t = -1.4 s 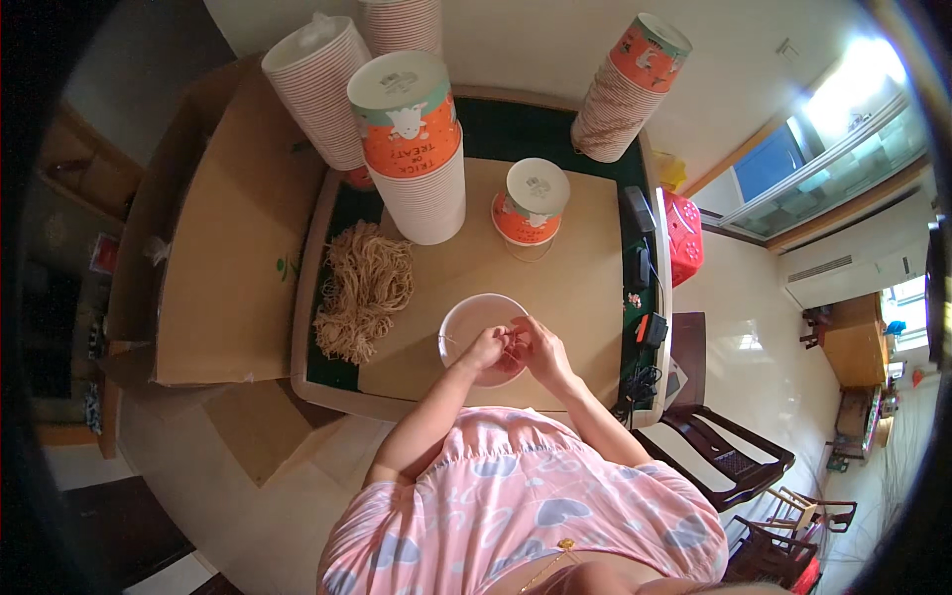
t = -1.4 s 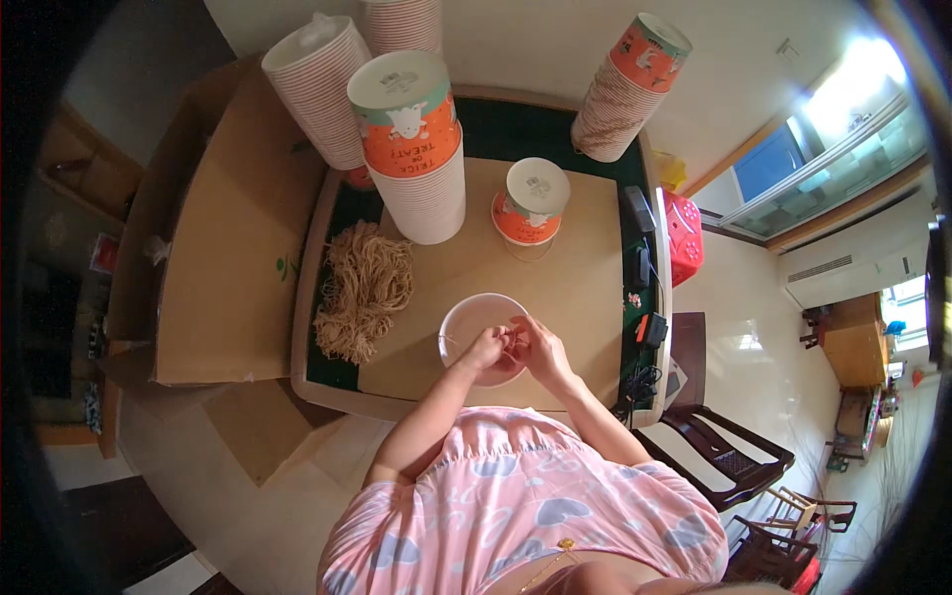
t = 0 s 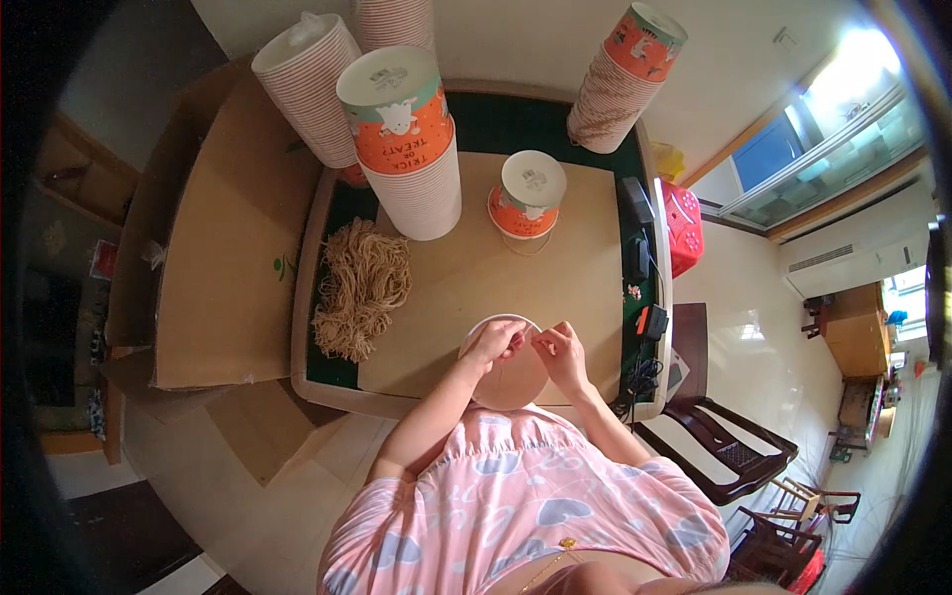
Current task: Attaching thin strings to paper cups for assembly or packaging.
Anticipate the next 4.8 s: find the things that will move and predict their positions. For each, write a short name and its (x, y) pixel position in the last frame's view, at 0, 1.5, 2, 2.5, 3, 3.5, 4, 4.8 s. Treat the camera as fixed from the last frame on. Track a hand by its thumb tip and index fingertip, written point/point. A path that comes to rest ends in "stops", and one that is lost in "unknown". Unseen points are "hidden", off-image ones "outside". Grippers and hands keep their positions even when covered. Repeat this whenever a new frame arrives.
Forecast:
orange and green paper cup: (503, 363) (495, 365) (494, 367) (496, 370) (495, 367) (494, 368) (487, 354) (483, 349)
thin tan string: (531, 336) (525, 339) (523, 336) (520, 335) (523, 335) (518, 334) (515, 331) (508, 330)
left hand: (523, 325)/(520, 336) (521, 341)/(520, 339) (519, 343)/(518, 342) (515, 338)/(515, 335) (518, 338)/(518, 335) (513, 335)/(514, 336) (511, 325)/(514, 324) (501, 330)/(505, 331)
right hand: (536, 343)/(538, 340) (529, 342)/(533, 341) (528, 340)/(527, 337) (527, 343)/(526, 338) (528, 340)/(528, 337) (526, 341)/(524, 336) (522, 335)/(527, 332) (518, 333)/(515, 325)

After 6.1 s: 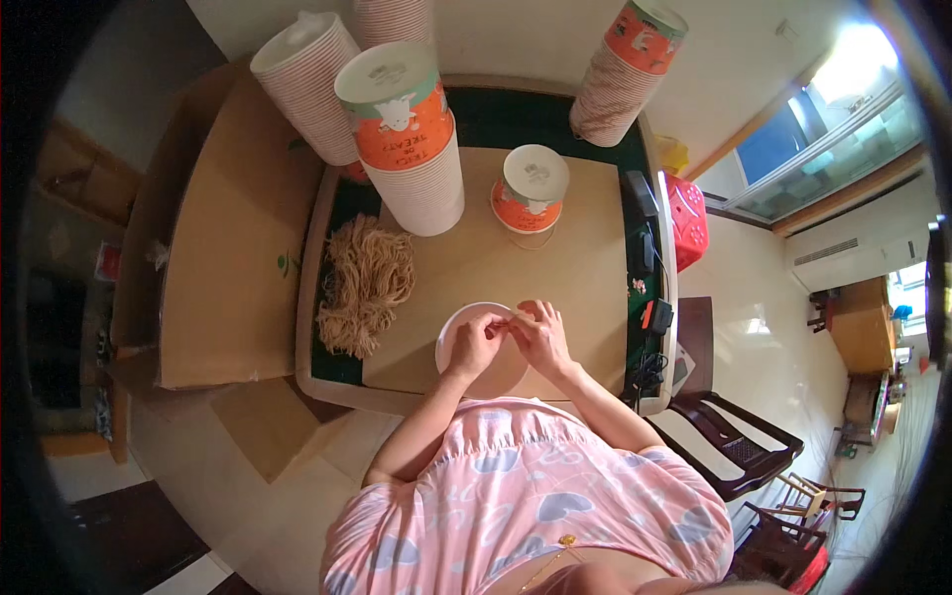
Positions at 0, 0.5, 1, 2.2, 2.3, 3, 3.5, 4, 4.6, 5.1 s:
orange and green paper cup: (482, 348) (480, 350) (476, 350) (470, 357) (469, 357) (490, 342) (489, 365) (516, 270) (539, 111) (537, 172)
thin tan string: (507, 323) (504, 327) (506, 328) (503, 331) (510, 331) hidden hidden hidden hidden (531, 262)
left hand: (506, 328)/(503, 321) (500, 332)/(496, 328) (499, 331)/(501, 331) (503, 337)/(507, 325) (506, 339)/(511, 325) (486, 345)/(487, 315) (449, 335)/(453, 340) (469, 262)/(472, 267) (509, 159)/(509, 129) (500, 231)/(501, 204)
right hand: (517, 330)/(514, 324) (513, 331)/(511, 327) (513, 332)/(515, 328) (508, 338)/(510, 332) (509, 336)/(511, 330) (512, 313)/(513, 306) (515, 321)/(517, 332) (575, 253)/(556, 239) (594, 158)/(582, 143) (569, 224)/(569, 205)

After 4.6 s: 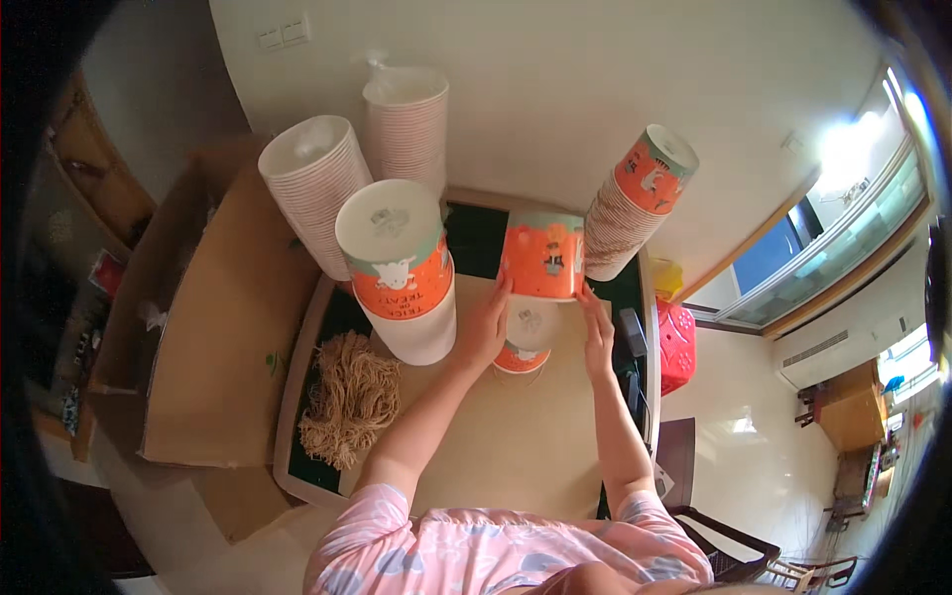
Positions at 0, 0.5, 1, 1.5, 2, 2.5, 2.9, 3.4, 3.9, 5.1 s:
orange and green paper cup: (541, 257) (533, 309) (534, 317) (522, 309) (523, 327) (519, 336) (517, 345) stops
orange and green paper cup: (396, 250) (396, 250) (396, 250) (396, 250) (396, 250) (396, 250) (396, 250) (399, 245) (398, 235) (474, 443)
left hand: (505, 307)/(510, 277) (490, 368)/(493, 343) (484, 371)/(485, 352) (486, 380)/(488, 362) (506, 409)/(508, 401) (482, 399)/(482, 389) (363, 325)/(363, 323) (356, 279)/(358, 281) (351, 271)/(353, 277) (350, 398)/(347, 399)
right hand: (590, 311)/(580, 293) (558, 365)/(560, 346) (561, 374)/(558, 357) (539, 306)/(535, 287) (544, 347)/(544, 346) (531, 356)/(528, 356) (480, 297)/(479, 293) (459, 275)/(459, 282) (459, 269)/(458, 274) (510, 479)/(507, 472)

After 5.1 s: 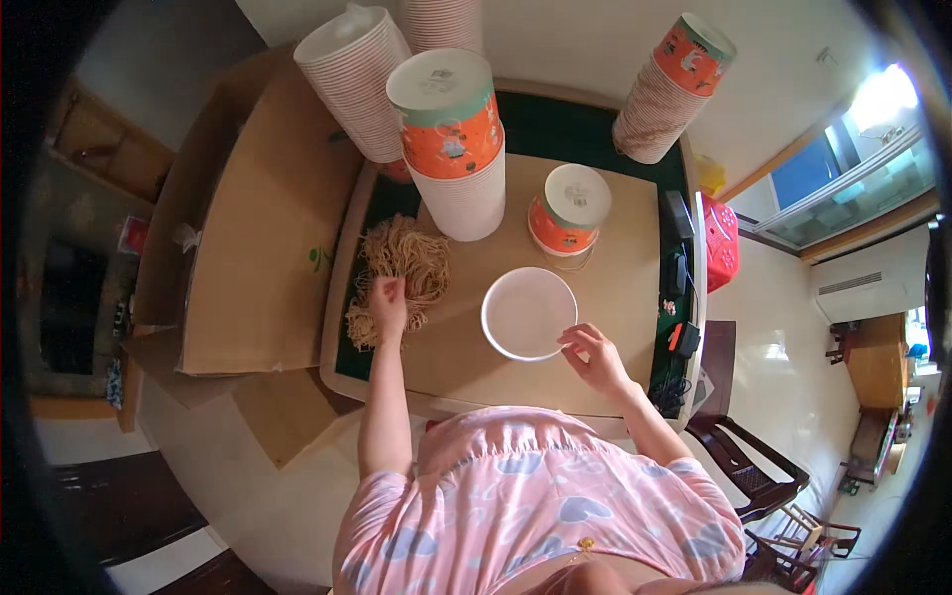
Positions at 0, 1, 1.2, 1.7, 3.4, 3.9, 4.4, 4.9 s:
orange and green paper cup: (530, 314) (531, 312) (531, 312) (511, 312) (503, 324) stops
thin tan string: (391, 292) (513, 399) (540, 373) (515, 388) (537, 370) (530, 358) stops
left hand: (399, 278)/(395, 281) (469, 411)/(466, 412) (514, 370)/(512, 367) (514, 332)/(514, 322) (539, 336)/(536, 336) (535, 338)/(532, 337) (527, 328)/(532, 325) (536, 330)/(534, 343)
right hand: (566, 353)/(563, 345) (569, 356)/(558, 365) (570, 357)/(560, 365) (546, 336)/(545, 334) (554, 341)/(553, 338) (542, 341)/(540, 326) (544, 342)/(541, 336) (538, 345)/(538, 342)

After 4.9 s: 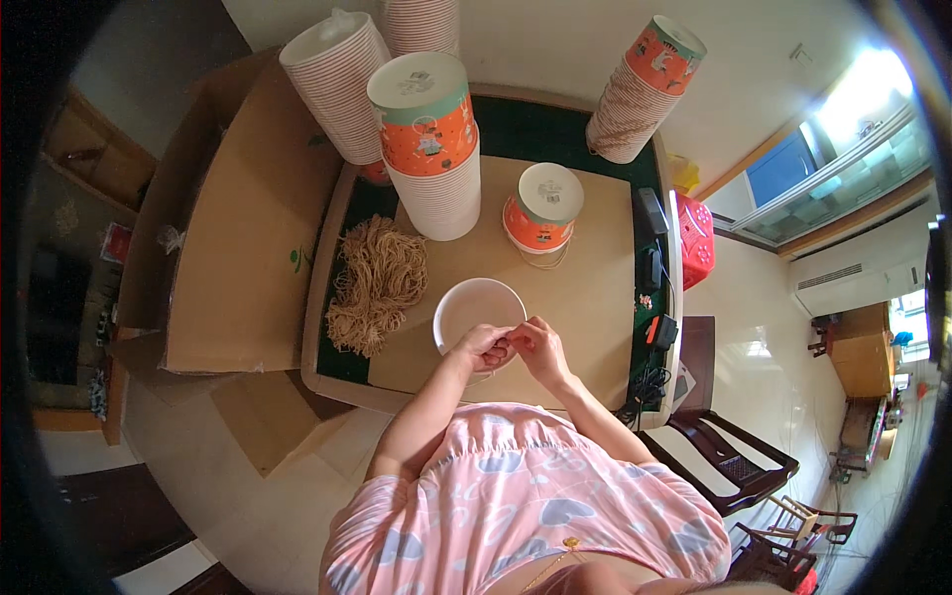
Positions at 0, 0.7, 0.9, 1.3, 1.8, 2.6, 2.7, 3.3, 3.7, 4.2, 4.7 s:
orange and green paper cup: (479, 324) (481, 354) (479, 344) (473, 339) (471, 341) (473, 344) (474, 342) (473, 338) (467, 338) (475, 341) (474, 343)
thin tan string: (503, 351) (513, 342) (512, 336) (518, 344) (513, 341) (517, 341) (515, 344) (509, 349) (508, 348) (519, 337) (516, 336)

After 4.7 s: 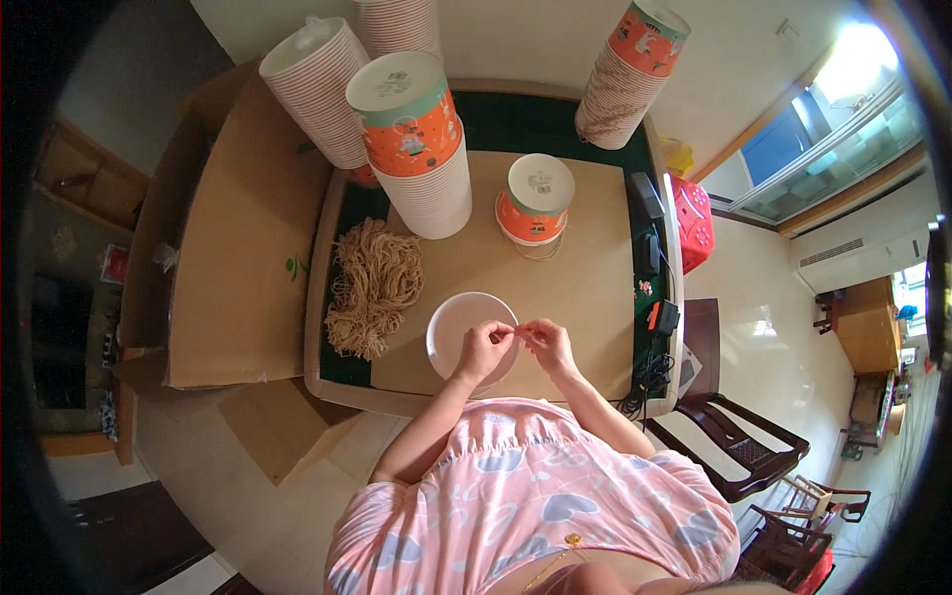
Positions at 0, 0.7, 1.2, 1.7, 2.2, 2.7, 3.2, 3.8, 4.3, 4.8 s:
thin tan string: (515, 330) (514, 330) (509, 330) (503, 332) (498, 336) (502, 334) (496, 335) (496, 337) (502, 332) (523, 347)
left hand: (512, 335)/(511, 333) (510, 331)/(507, 330) (504, 332)/(503, 334) (495, 332)/(497, 335) (491, 332)/(493, 329) (500, 337)/(498, 335) (497, 340)/(494, 336) (486, 333)/(488, 334) (495, 332)/(496, 333) (528, 361)/(531, 370)

